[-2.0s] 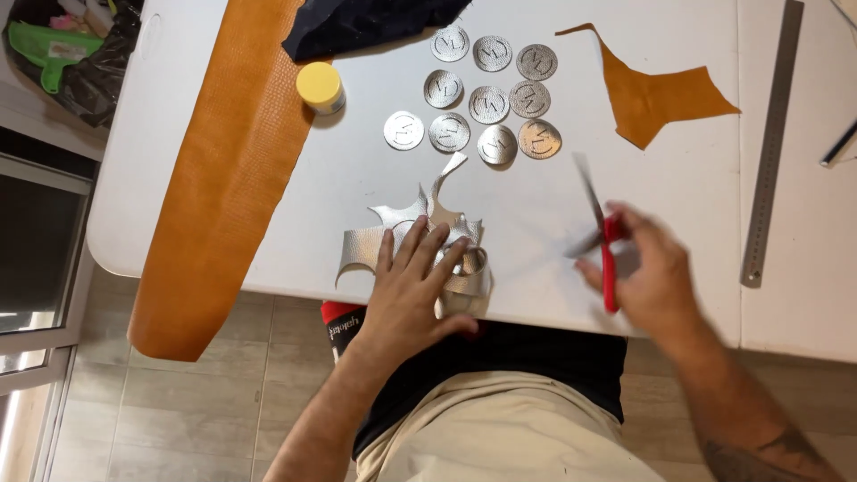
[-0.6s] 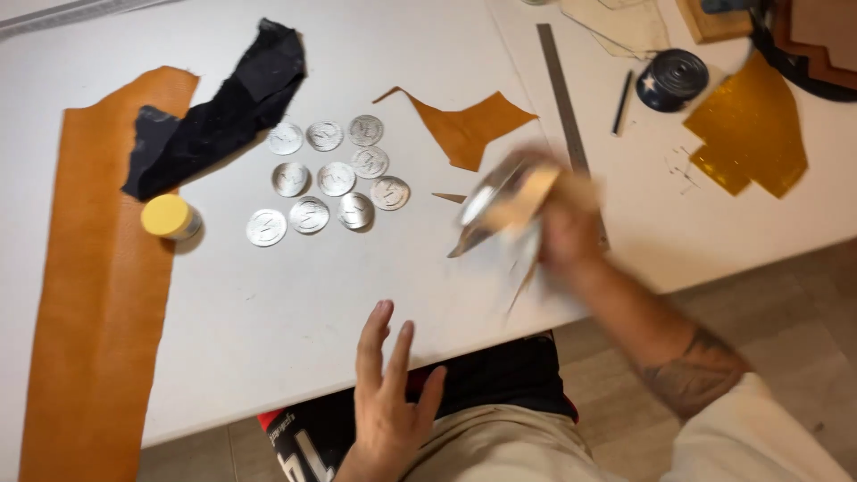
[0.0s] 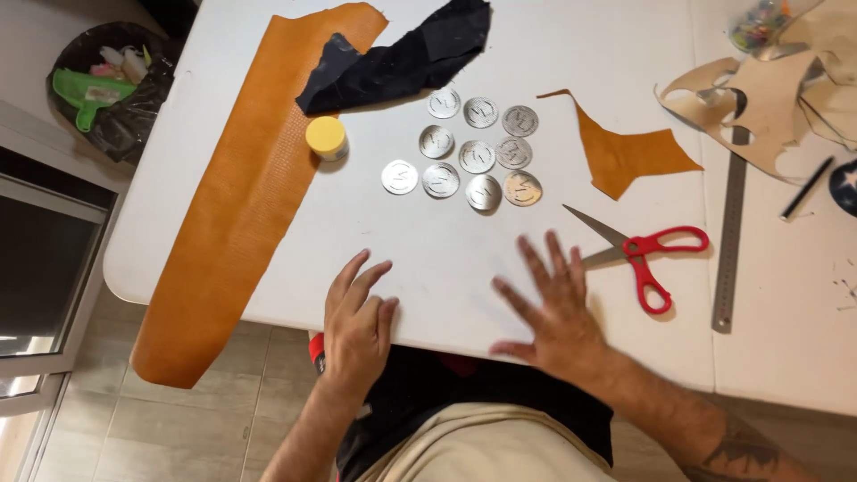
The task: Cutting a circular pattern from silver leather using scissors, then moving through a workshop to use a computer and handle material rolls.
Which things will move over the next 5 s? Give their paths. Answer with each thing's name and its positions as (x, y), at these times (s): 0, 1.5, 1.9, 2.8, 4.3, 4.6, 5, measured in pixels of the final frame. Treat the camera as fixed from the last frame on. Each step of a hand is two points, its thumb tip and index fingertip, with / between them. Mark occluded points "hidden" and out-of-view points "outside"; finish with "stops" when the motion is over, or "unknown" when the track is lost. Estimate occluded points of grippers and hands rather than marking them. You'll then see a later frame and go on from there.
long orange leather piece: (248, 194) (120, 85) outside hidden (465, 192) (335, 267) outside
left hand: (395, 297)/(383, 313) (97, 148)/(78, 132) outside outside (370, 268)/(421, 233) (270, 293)/(284, 278) outside
right hand: (482, 351)/(489, 277) (263, 210)/(274, 181) outside unknown

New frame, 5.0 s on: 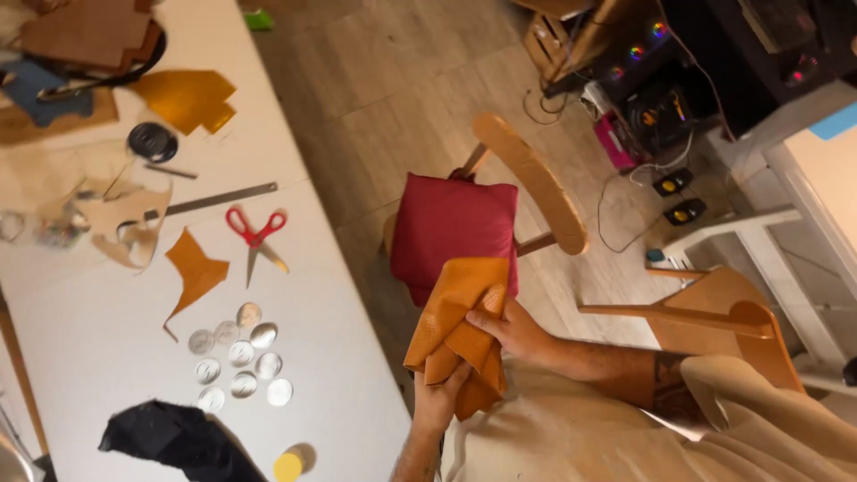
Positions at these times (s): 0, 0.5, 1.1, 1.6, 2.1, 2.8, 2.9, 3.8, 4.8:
long orange leather piece: (462, 332) (664, 203) (695, 82) outside outside outside outside hidden hidden
left hand: (466, 359)/(448, 336) (656, 265)/(634, 222) (660, 125)/(639, 124) outside outside outside outside outside outside
right hand: (467, 312)/(460, 304) (683, 191)/(676, 185) (780, 46)/(751, 18) outside outside outside outside outside outside

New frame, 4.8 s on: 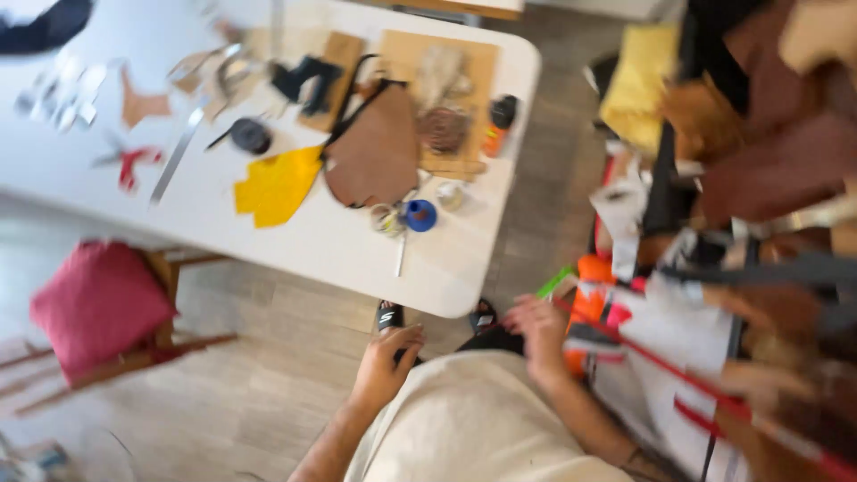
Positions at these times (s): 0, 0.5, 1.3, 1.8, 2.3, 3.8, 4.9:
left hand: (417, 343)/(423, 329) outside outside outside outside outside outside
right hand: (520, 310)/(518, 302) (304, 435)/(293, 425) outside outside outside outside outside

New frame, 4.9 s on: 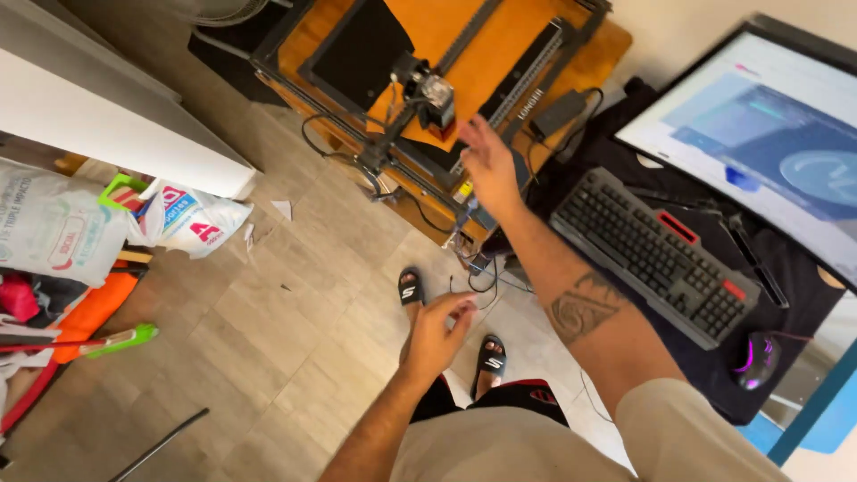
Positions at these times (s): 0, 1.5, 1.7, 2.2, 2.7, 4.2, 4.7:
laser engraver head: (433, 100) (404, 88) (407, 87) (399, 82) (408, 93) stops
left hand: (470, 312)/(477, 295) (406, 98)/(417, 69) (409, 93)/(415, 67) (401, 102)/(413, 60) (372, 325)/(374, 304) (361, 413)/(357, 396) (350, 391)/(347, 372)
right hand: (466, 157)/(479, 118) (489, 251)/(488, 237) (504, 267)/(502, 255) (534, 302)/(540, 287) (728, 356)/(784, 358) (730, 350)/(768, 343) (733, 341)/(775, 333)

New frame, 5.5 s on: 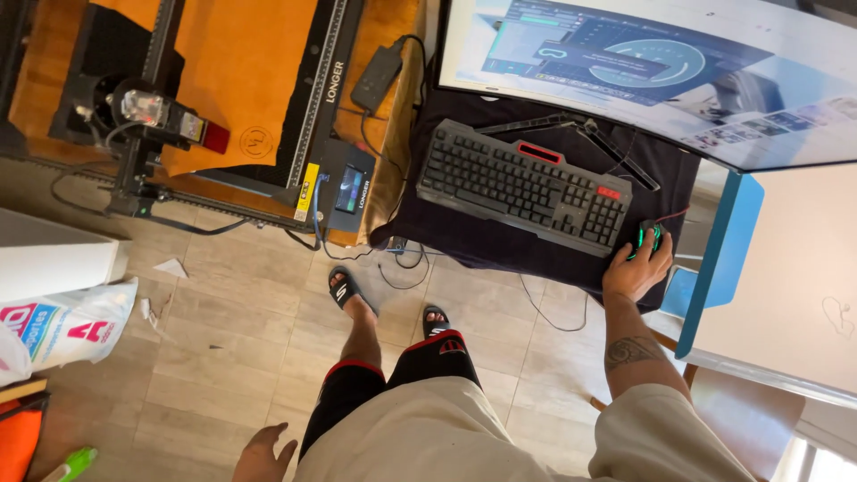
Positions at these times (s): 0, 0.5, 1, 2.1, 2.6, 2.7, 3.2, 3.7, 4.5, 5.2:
black computer mouse with lights: (648, 241) (639, 254) (634, 252) (634, 252) hidden hidden hidden hidden hidden hidden
left hand: (294, 440)/(287, 421) (295, 434)/(286, 418) (257, 417)/(252, 406) (332, 451)/(295, 434) outside outside outside outside outside outside
right hand: (633, 245)/(650, 230) (594, 231)/(624, 217) (297, 248)/(293, 222) (350, 433)/(332, 415) outside outside outside outside outside outside

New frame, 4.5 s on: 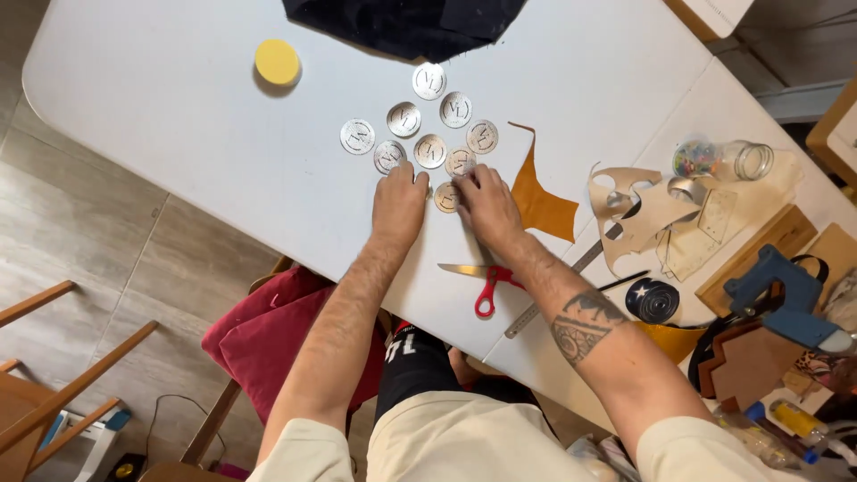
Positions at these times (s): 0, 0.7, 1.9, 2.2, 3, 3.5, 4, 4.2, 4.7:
silver leather disc: (418, 183) (427, 203) hidden hidden hidden hidden hidden hidden hidden
silver leather disc: (461, 163) (459, 167) (409, 216) hidden hidden hidden hidden hidden hidden
silver leather disc: (482, 137) (482, 137) (486, 143) (414, 209) hidden hidden hidden hidden hidden
silver leather disc: (430, 151) (430, 151) (430, 151) (430, 151) (389, 216) hidden hidden hidden hidden
silver leather disc: (390, 157) (390, 157) (390, 157) (390, 157) (390, 157) (367, 208) (348, 214) (339, 210) hidden
silver leather disc: (358, 137) (358, 137) (358, 137) (358, 137) (358, 137) (358, 137) (350, 141) (355, 165) (351, 207)
left hand: (420, 184)/(420, 183) (423, 201)/(416, 199) (408, 207)/(413, 186) (392, 194)/(408, 183) (385, 204)/(387, 185) (332, 203)/(357, 188) (343, 207)/(348, 186) (329, 202)/(337, 179) (326, 194)/(343, 175)
right hand: (460, 208)/(458, 184) (461, 176)/(467, 159) (480, 157)/(493, 130) (414, 220)/(420, 188) (397, 190)/(399, 170) (377, 199)/(383, 198) (351, 137)/(349, 122) (363, 168)/(366, 151) (406, 120)/(406, 110)

